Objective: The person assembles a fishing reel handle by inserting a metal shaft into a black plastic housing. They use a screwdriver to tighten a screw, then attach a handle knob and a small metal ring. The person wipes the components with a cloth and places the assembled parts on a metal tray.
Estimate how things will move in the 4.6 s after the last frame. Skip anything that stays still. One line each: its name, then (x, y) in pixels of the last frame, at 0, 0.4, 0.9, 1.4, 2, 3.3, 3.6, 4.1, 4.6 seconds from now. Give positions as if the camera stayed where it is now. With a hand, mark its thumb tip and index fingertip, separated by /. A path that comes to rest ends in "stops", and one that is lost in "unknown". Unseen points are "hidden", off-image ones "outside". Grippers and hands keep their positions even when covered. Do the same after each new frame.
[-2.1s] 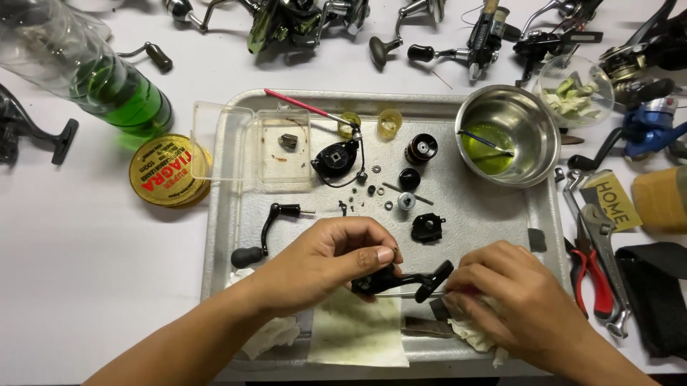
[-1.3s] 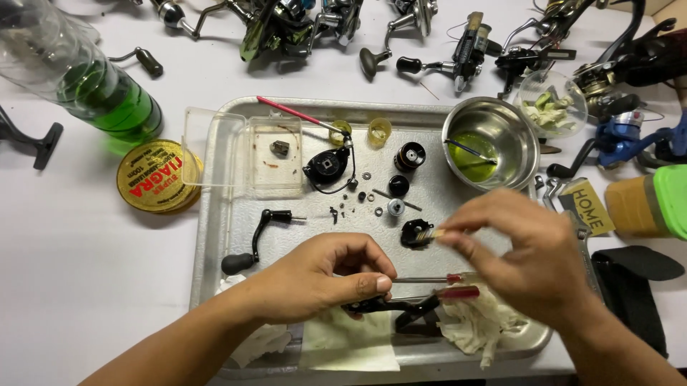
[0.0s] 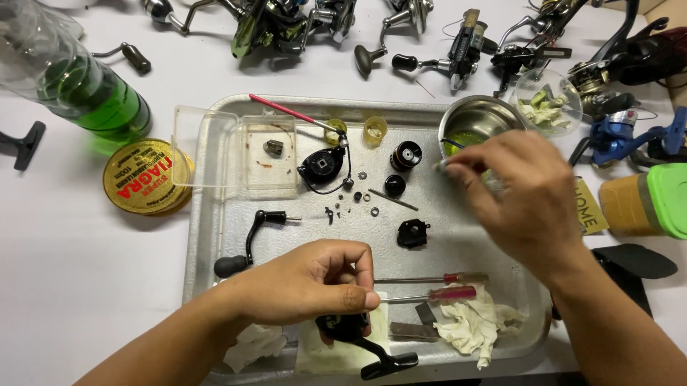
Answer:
black reel body with foot: (346, 327) (339, 318) (308, 325) (280, 289) (285, 275) (295, 272) (299, 268) (303, 272) (305, 272)
silver drive gear: (443, 166) (473, 164) (483, 153) stops
thin metal shaft: (393, 199) (393, 199) (393, 197) (416, 195) hidden hidden (470, 146) (469, 155) (469, 155)
round black drag knob: (394, 186) (394, 186) (394, 186) (394, 186) (394, 186) (394, 186) (394, 186) (381, 182) (365, 169)
left hand: (380, 299)/(363, 297) (375, 285)/(350, 284) (340, 298)/(334, 283) (310, 256)/(303, 248) (313, 242)/(304, 238) (328, 235)/(318, 234) (330, 237)/(320, 235) (334, 236)/(330, 234) (334, 237)/(332, 235)
right hand: (449, 169)/(458, 159) (476, 159)/(484, 152) (407, 210)/(421, 205) (432, 200)/(440, 200) (391, 184)/(396, 176) (440, 162)/(443, 156) (477, 165)/(477, 153) (412, 176)/(398, 186) (395, 201)/(393, 192)

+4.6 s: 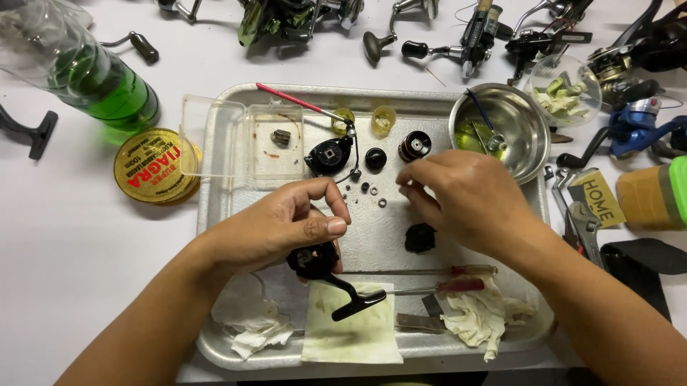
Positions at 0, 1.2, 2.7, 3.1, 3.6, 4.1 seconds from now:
black reel body with foot: (315, 261) (336, 254) (367, 253) (370, 257) stops
black reel side cover: (420, 238) (400, 181) (408, 179) stops
left hand: (343, 226)/(341, 224) (348, 222)/(345, 219) (349, 256)/(354, 221) (358, 261)/(363, 231) (359, 265)/(362, 239) (358, 267)/(363, 241)
right hand: (405, 191)/(404, 181) (398, 193)/(410, 185) (411, 228)/(403, 186) (380, 270)/(384, 262) (365, 270)/(370, 266) (363, 270)/(367, 265)

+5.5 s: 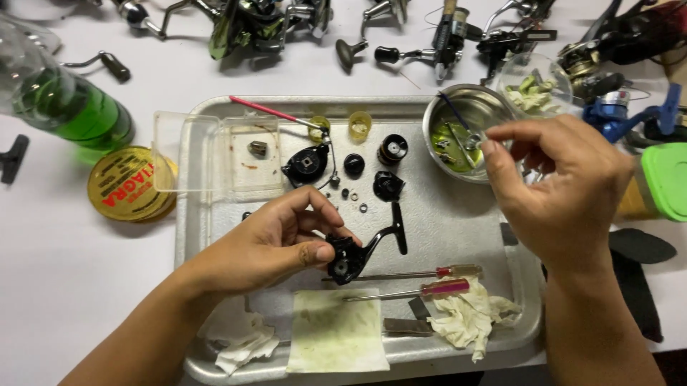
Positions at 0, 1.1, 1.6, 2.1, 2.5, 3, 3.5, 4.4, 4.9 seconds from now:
black reel body with foot: (349, 258) (347, 255) (345, 249) (345, 245) (342, 245) (344, 243) (347, 240) (353, 244) (353, 244)
long red-handled screwdriver: (419, 273) (419, 273) (419, 273) (419, 273) (419, 273) (419, 273) (419, 273) (410, 275) (387, 278)
pink-handled screwdriver: (425, 291) (425, 291) (425, 291) (425, 291) (425, 291) (425, 291) (425, 291) (425, 291) (393, 290)
left hand: (333, 250)/(333, 227) (338, 266)/(331, 235) (339, 262)/(320, 231) (341, 258)/(319, 232) (343, 272)/(324, 231) (338, 258)/(334, 222) (215, 163)/(249, 197) (228, 172)/(220, 177) (322, 281)/(318, 288)
right hand: (495, 134)/(495, 136) (350, 273)/(351, 261) (345, 278)/(351, 253) (345, 270)/(351, 250) (400, 224)/(426, 207) (402, 230)/(411, 187) (393, 225)/(394, 191) (445, 274)/(444, 261) (425, 289)/(415, 282)

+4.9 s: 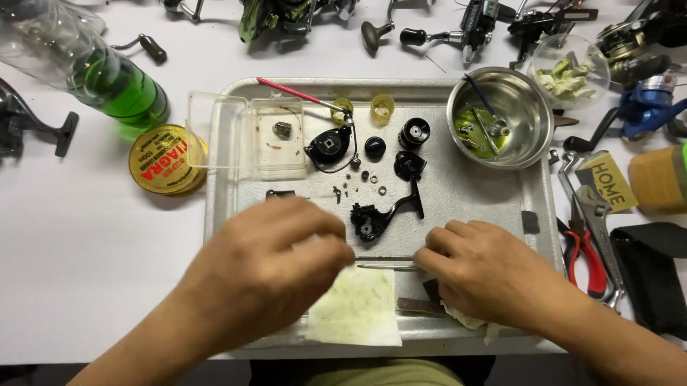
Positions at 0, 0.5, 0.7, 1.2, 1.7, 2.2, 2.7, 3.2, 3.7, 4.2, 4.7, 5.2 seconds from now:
long red-handled screwdriver: (406, 257) (404, 247) (405, 248) (459, 250) (484, 205) (499, 212) stops
pink-handled screwdriver: (411, 268) (406, 252) (407, 252) (459, 252) (489, 213) (502, 230) stops
crumpled white tissue: (258, 294) (258, 294) (258, 294) (258, 294) (258, 294) (258, 294) (278, 308) (294, 297) (435, 316) outside (498, 305) (460, 345)
crumpled yellow-stained rag: (474, 321) (474, 321) (474, 321) (474, 321) (474, 321) (474, 321) (500, 289) (497, 282) (522, 289) stops
left hand: (346, 247)/(341, 254) (337, 353)/(365, 318) (339, 362)/(362, 319) (376, 377)/(382, 305) (403, 378)/(395, 301) (402, 371)/(398, 303) (300, 299)/(270, 267) (282, 265)/(276, 250) (388, 310)/(436, 302) (455, 378)/(460, 347) (363, 277)/(409, 265) (391, 274)/(434, 290)
right hand: (443, 270)/(433, 263) (441, 244)/(439, 256) (437, 242)/(431, 247) (477, 259)/(471, 251) (498, 243)/(504, 216) (485, 302)/(477, 262) (483, 282)/(482, 272) (511, 265)/(506, 249) (410, 302)/(397, 272) outside/(366, 338) (400, 372)/(381, 285) (420, 358)/(429, 361)

